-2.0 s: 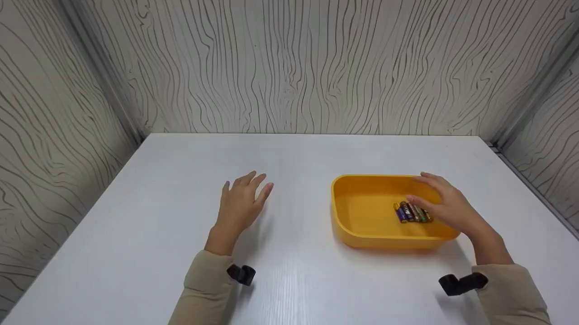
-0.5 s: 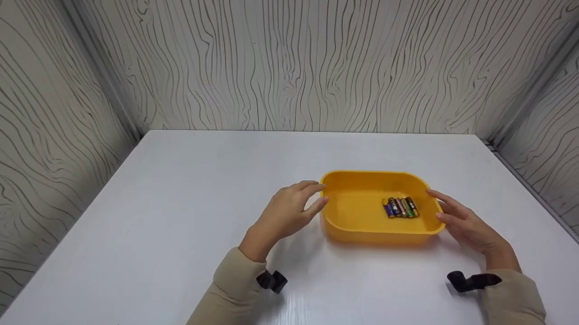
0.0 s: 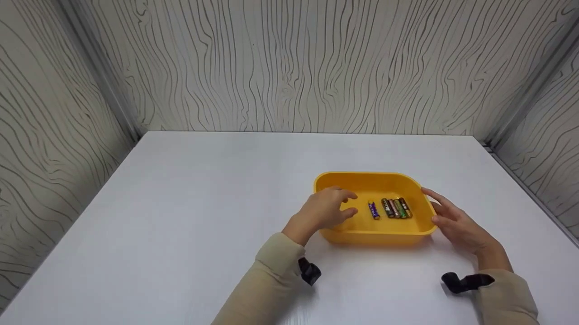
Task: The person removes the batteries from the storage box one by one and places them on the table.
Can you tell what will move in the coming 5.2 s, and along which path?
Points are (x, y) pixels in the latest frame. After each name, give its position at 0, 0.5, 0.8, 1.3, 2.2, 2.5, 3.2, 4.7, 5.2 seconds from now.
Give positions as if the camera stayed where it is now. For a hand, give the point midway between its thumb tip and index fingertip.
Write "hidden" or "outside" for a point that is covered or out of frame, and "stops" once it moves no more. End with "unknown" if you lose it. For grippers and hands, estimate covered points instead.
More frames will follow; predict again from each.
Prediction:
blue and yellow battery: (374, 209) (374, 209) (374, 209) (374, 210) (382, 206) (379, 202) (353, 198) (302, 192) (295, 201)
left hand: (364, 213) (367, 218) (371, 218) (380, 219) (389, 214) (386, 210) (363, 206) (312, 203) (305, 210)

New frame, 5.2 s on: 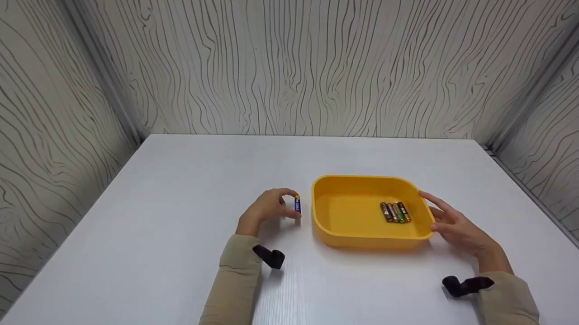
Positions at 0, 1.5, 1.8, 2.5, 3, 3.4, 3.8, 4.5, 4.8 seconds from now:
left hand: (307, 213) (308, 220) (308, 220) (310, 216) (318, 201) (343, 203) (363, 208) (390, 214) (390, 214)

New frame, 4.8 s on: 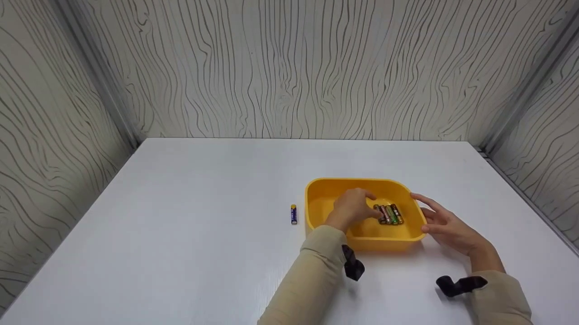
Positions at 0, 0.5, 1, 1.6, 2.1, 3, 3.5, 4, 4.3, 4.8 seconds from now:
dark green and black battery: (379, 214) (379, 212) (379, 212) (380, 213) (383, 212) (363, 214) (341, 210) (321, 206) (313, 205) (295, 198)
left hand: (385, 216) (391, 220) (388, 225) (387, 226) (394, 225) (373, 224) (351, 221) (330, 217) (322, 214) (305, 209)

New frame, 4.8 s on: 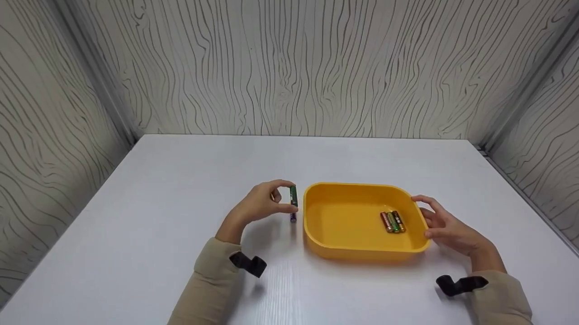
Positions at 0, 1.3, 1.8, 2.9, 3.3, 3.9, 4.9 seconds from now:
dark green and black battery: (294, 196) (287, 208) (286, 212) stops
left hand: (304, 206) (297, 218) (296, 222) (298, 217) (302, 212) (329, 207) (381, 219)

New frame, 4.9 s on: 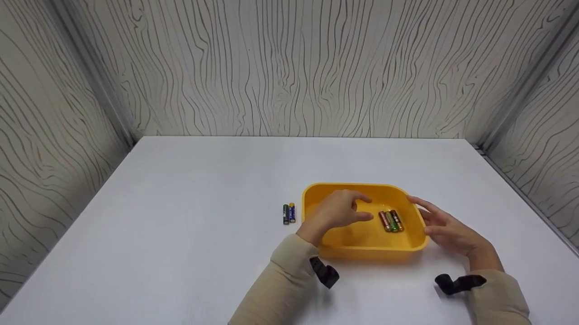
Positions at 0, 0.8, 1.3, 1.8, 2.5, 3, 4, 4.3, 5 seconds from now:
red battery: (385, 221) (385, 221) hidden hidden hidden hidden (386, 210) (391, 209) (373, 209)
left hand: (380, 219) (389, 221) (393, 223) (392, 230) (389, 233) (393, 234) (394, 224) (399, 224) (382, 220)

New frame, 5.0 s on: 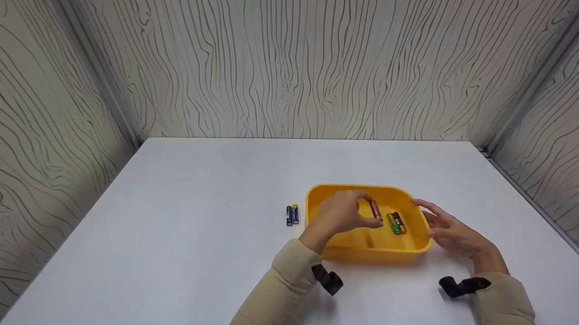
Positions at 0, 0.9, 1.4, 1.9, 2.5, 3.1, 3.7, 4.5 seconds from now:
red battery: (376, 211) (354, 208) (337, 206) (318, 202) (295, 199) (287, 208) (284, 213) (283, 215)
left hand: (385, 222) (361, 218) (345, 216) (327, 212) (304, 210) (295, 217) (293, 222) (292, 225)

